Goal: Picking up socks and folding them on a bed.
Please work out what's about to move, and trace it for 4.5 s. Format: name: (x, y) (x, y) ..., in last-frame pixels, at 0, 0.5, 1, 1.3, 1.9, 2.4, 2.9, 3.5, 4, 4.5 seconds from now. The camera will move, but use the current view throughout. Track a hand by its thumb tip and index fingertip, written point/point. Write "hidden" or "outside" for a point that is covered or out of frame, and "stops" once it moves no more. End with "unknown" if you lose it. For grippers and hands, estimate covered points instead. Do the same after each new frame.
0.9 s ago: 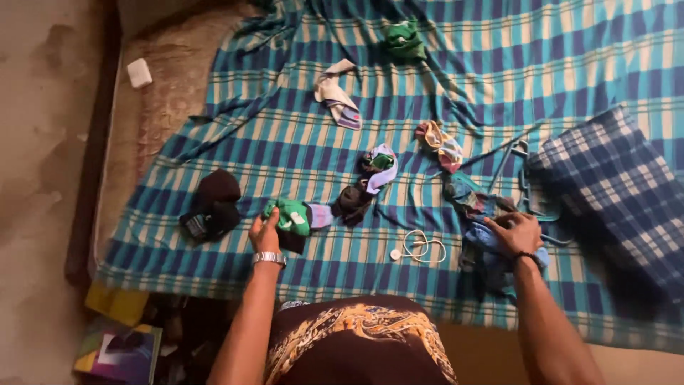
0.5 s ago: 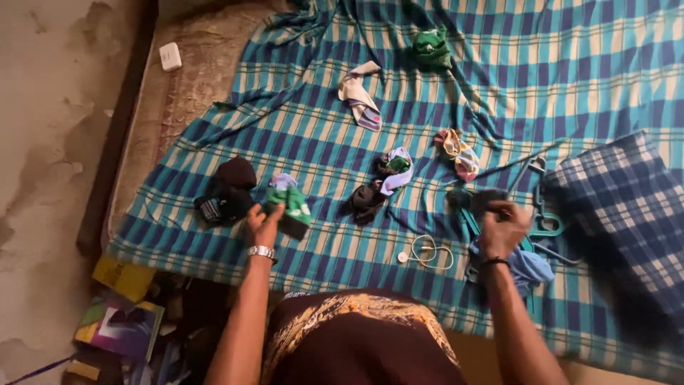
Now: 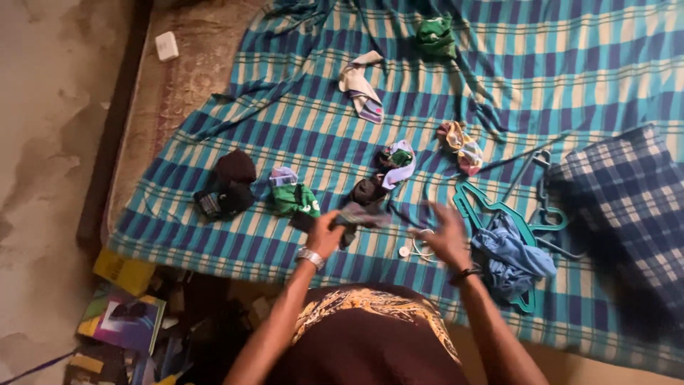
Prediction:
dark multicolored patterned sock: (366, 218) (317, 212) (304, 188) (295, 179) (315, 160) stops
light blue garment: (511, 257) (584, 251) (597, 257) (576, 240) (408, 175) (390, 176) (361, 160) (351, 272) (404, 275) (413, 265)
left hand: (345, 226)/(343, 214) (319, 213)/(318, 217) (315, 195)/(311, 193) (308, 188)/(300, 185) (393, 183)/(389, 185) (345, 132)/(348, 150) (225, 67)/(249, 54) (349, 242)/(353, 258) (371, 245)/(370, 256) (408, 225)/(428, 209)
right hand: (414, 234)/(430, 210) (602, 264)/(597, 258) (606, 264)/(621, 277) (538, 243)/(569, 252) (439, 208)/(449, 208) (425, 245)/(436, 236) (488, 236)/(486, 213) (383, 309)/(381, 267) (464, 235)/(461, 224) (423, 297)/(403, 271)

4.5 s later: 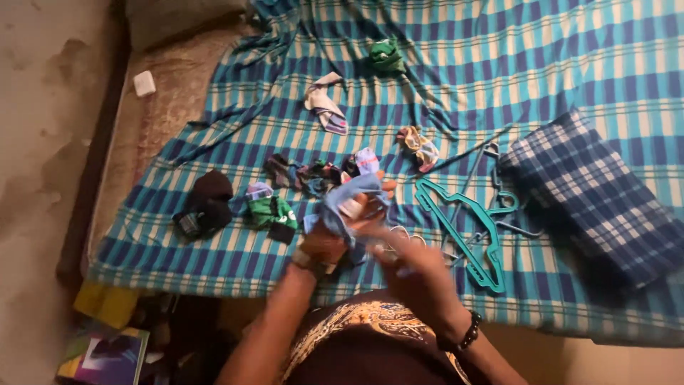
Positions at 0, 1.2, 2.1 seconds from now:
light blue garment: (351, 209) (395, 159) (385, 132)
teal plastic hanger: (466, 228) (466, 228) (466, 195)
left hand: (362, 197)/(381, 186) (378, 139)/(385, 142) (378, 91)/(385, 99)
right hand: (379, 257)/(356, 231) (446, 228)/(460, 217) (510, 232)/(507, 206)

